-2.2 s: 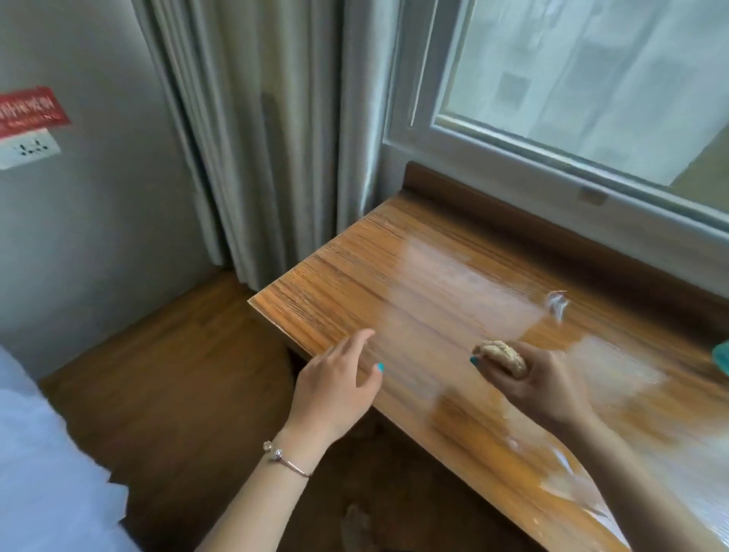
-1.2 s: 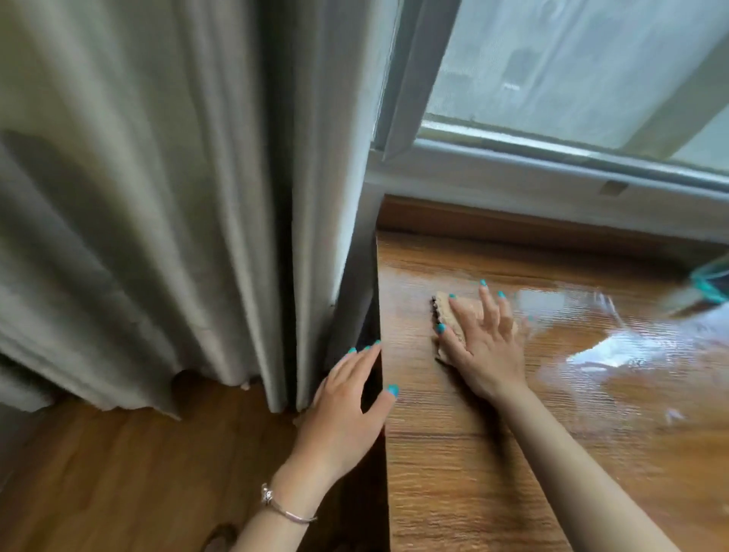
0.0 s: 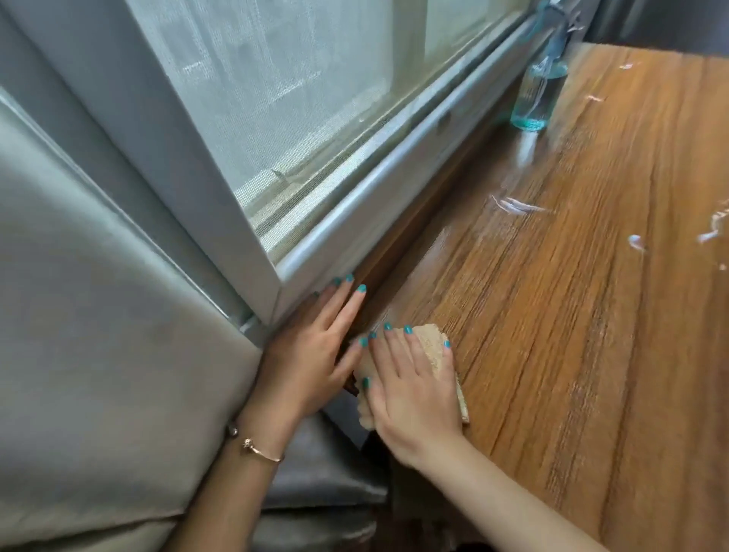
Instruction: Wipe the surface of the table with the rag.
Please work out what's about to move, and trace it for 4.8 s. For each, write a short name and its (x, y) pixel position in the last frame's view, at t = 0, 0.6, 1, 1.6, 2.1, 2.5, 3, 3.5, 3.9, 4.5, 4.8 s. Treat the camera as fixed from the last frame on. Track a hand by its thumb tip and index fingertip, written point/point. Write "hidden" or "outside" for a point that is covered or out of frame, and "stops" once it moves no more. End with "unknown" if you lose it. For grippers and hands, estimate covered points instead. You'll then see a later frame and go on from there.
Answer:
beige cleaning rag: (412, 371) (538, 433) (561, 478) outside outside (682, 430) (653, 414) (627, 359) (437, 305) (450, 304) (507, 299)
left hand: (360, 338)/(361, 291) (363, 352)/(368, 302) (405, 407)/(421, 352) (442, 395)/(445, 353) (542, 402)/(476, 361) (533, 383)/(480, 351) (536, 381)/(475, 346) (497, 376)/(452, 361) (494, 371)/(451, 360) (494, 373)/(450, 362) (501, 368)/(451, 361)
right hand: (372, 381)/(376, 343) (516, 410)/(554, 379) (532, 457)/(566, 412) (700, 520)/outside (695, 424)/(700, 377) (656, 439)/(627, 385) (643, 437)/(586, 400) (629, 390)/(574, 368) (437, 326)/(400, 311) (448, 325)/(411, 309) (505, 315)/(464, 304)

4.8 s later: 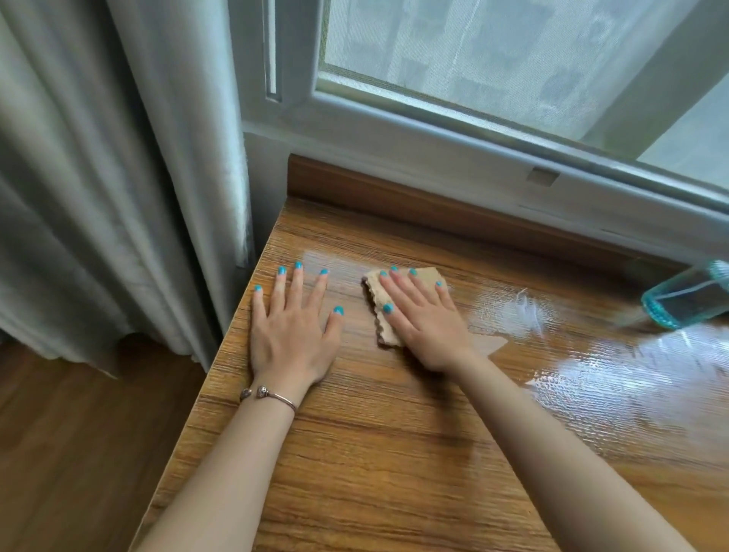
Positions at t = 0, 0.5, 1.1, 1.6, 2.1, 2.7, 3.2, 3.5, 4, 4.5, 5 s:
beige cleaning rag: (408, 304) (433, 310) (473, 270) (476, 269) (471, 304) (436, 457) (450, 548) (505, 434) (553, 434) (569, 409) (585, 433)
left hand: (335, 304)/(322, 262) (341, 310)/(341, 277) (385, 340)/(372, 295) (387, 344)/(374, 297) (375, 390)/(364, 340) (370, 405)/(358, 354) (367, 402)/(354, 352) (372, 403)/(355, 354) (489, 413)/(485, 367) (495, 406)/(485, 361) (495, 406)/(485, 359)
right hand: (389, 302)/(384, 270) (416, 307)/(411, 275) (455, 264)/(459, 242) (455, 262)/(461, 240) (450, 301)/(452, 273) (411, 464)/(400, 407) outside/(406, 487) (484, 435)/(474, 389) (533, 431)/(533, 389) (547, 404)/(553, 368) (557, 428)/(561, 389)

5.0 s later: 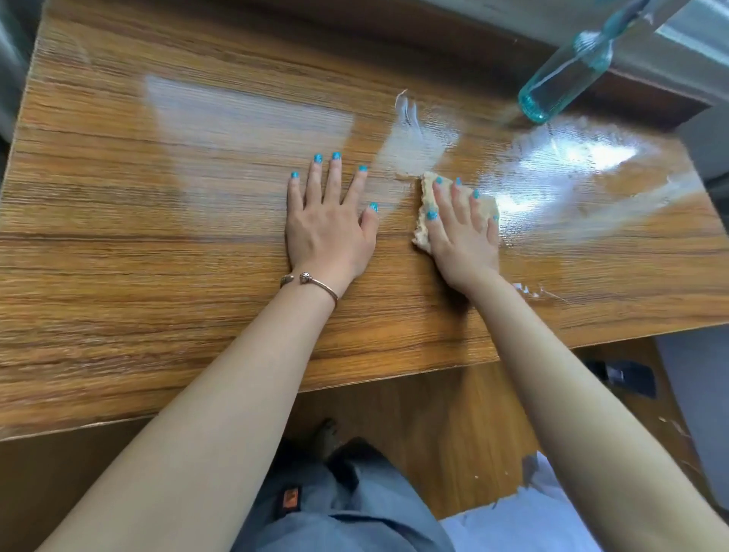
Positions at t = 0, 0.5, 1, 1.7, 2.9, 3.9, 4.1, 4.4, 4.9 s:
beige cleaning rag: (456, 215) (429, 158) (403, 104) (413, 86) (471, 114) (497, 173) (505, 240) (500, 289) (479, 314)
left hand: (372, 202)/(360, 160) (369, 147)/(360, 114) (368, 142)/(357, 109) (379, 143)/(349, 105) (430, 190)/(392, 151) (446, 240)/(428, 200) (446, 262)/(434, 218) (437, 279)/(427, 232) (423, 274)/(422, 233)
right hand: (432, 216)/(437, 182) (408, 157)/(413, 124) (382, 106)/(374, 74) (395, 82)/(387, 56) (457, 111)/(444, 86) (473, 171)/(466, 148) (490, 235)/(477, 205) (485, 283)/(475, 241) (455, 311)/(450, 266)

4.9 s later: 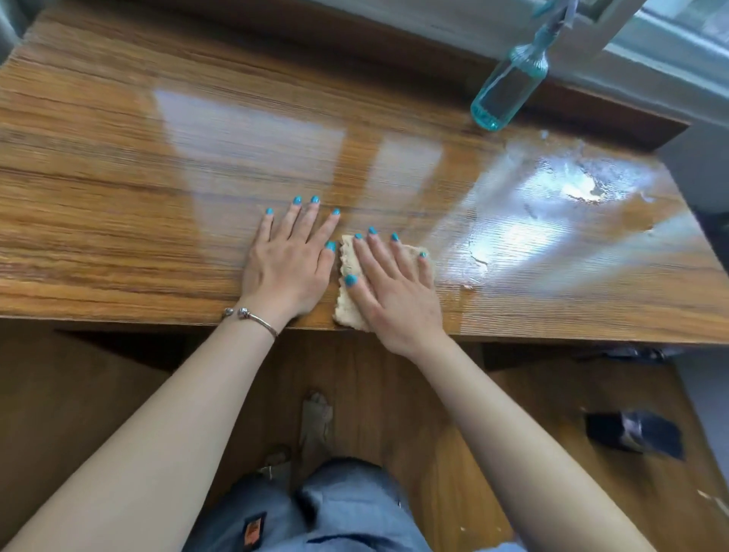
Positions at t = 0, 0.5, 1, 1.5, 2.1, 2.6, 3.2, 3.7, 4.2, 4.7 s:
beige cleaning rag: (383, 285) (411, 290) (413, 308) (420, 311) (463, 249) (503, 251) (440, 278) (417, 285) (412, 283) (378, 272)
left hand: (328, 241)/(334, 204) (329, 242)/(334, 206) (332, 241)/(331, 207) (392, 271)/(382, 244) (434, 255)/(437, 231) (452, 230)/(487, 214) (367, 227)/(405, 223) (289, 229)/(289, 191) (288, 228)/(287, 192) (283, 223)/(287, 187)
right hand: (354, 277)/(358, 237) (387, 286)/(387, 246) (420, 293)/(429, 255) (444, 288)/(450, 281) (514, 243)/(498, 238) (553, 260)/(569, 250) (481, 258)/(498, 214) (397, 281)/(410, 237) (370, 265)/(391, 229) (342, 259)/(355, 221)

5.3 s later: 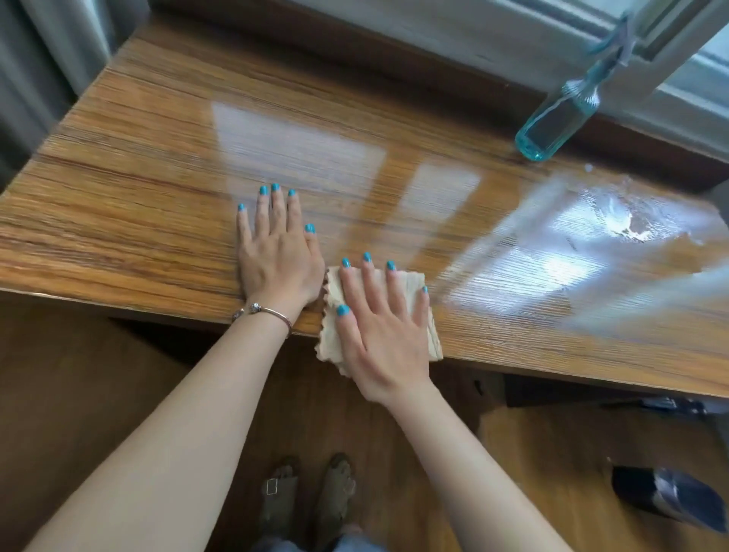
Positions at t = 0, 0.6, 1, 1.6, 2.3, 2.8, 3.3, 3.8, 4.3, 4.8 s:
beige cleaning rag: (378, 319) (385, 236) (388, 295) (452, 327) (489, 276) (570, 320) (485, 339) (378, 377) (601, 426) (574, 311)
left hand: (305, 224)/(285, 185) (310, 224)/(291, 183) (307, 222)/(291, 184) (305, 222)/(289, 187) (419, 228)/(418, 193) (425, 214)/(429, 188) (429, 219)/(428, 191) stops
right hand: (348, 302)/(352, 258) (352, 221)/(347, 188) (351, 288)/(351, 247) (406, 341)/(416, 297) (457, 261)/(465, 232) (553, 293)/(557, 271) (501, 335)/(536, 332) (429, 388)/(412, 357) (671, 459)/(638, 401) (549, 300)/(566, 275)

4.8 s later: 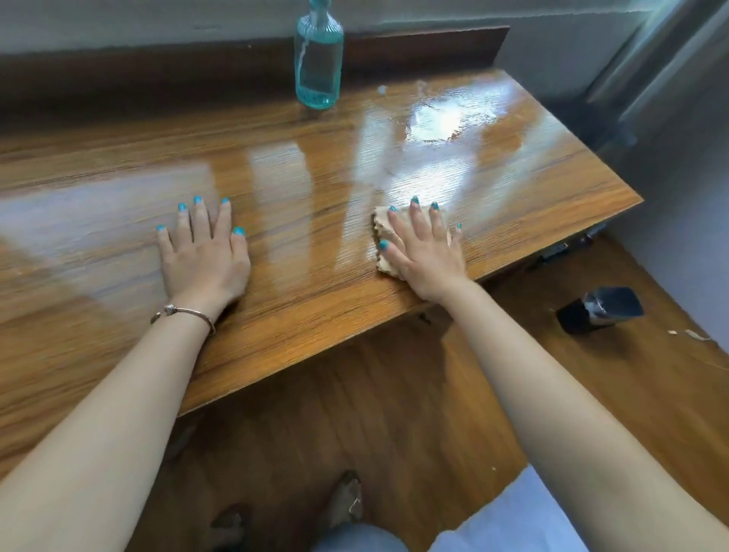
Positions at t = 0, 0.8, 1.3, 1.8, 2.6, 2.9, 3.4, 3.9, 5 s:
beige cleaning rag: (413, 241) (345, 176) (337, 174) (354, 164) (349, 160) (335, 140) (316, 115) (339, 110) (375, 123)
teal glass spray bottle: (319, 57) (319, 57) (319, 57) (320, 54) (209, 76) stops
left hand: (234, 235)/(221, 204) (264, 170)/(248, 145) (265, 164)/(249, 145) (345, 55)/(307, 0) (240, 73)/(183, 27) (260, 118)/(211, 90) (303, 157)/(275, 138) (310, 152)/(276, 131) (353, 179)/(333, 161)
right hand: (387, 244)/(394, 211) (317, 172)/(311, 150) (317, 172)/(299, 149) (324, 164)/(304, 157) (328, 172)/(307, 152) (315, 145)/(299, 123) (293, 113)/(281, 93) (317, 109)/(307, 91) (357, 126)/(339, 108)

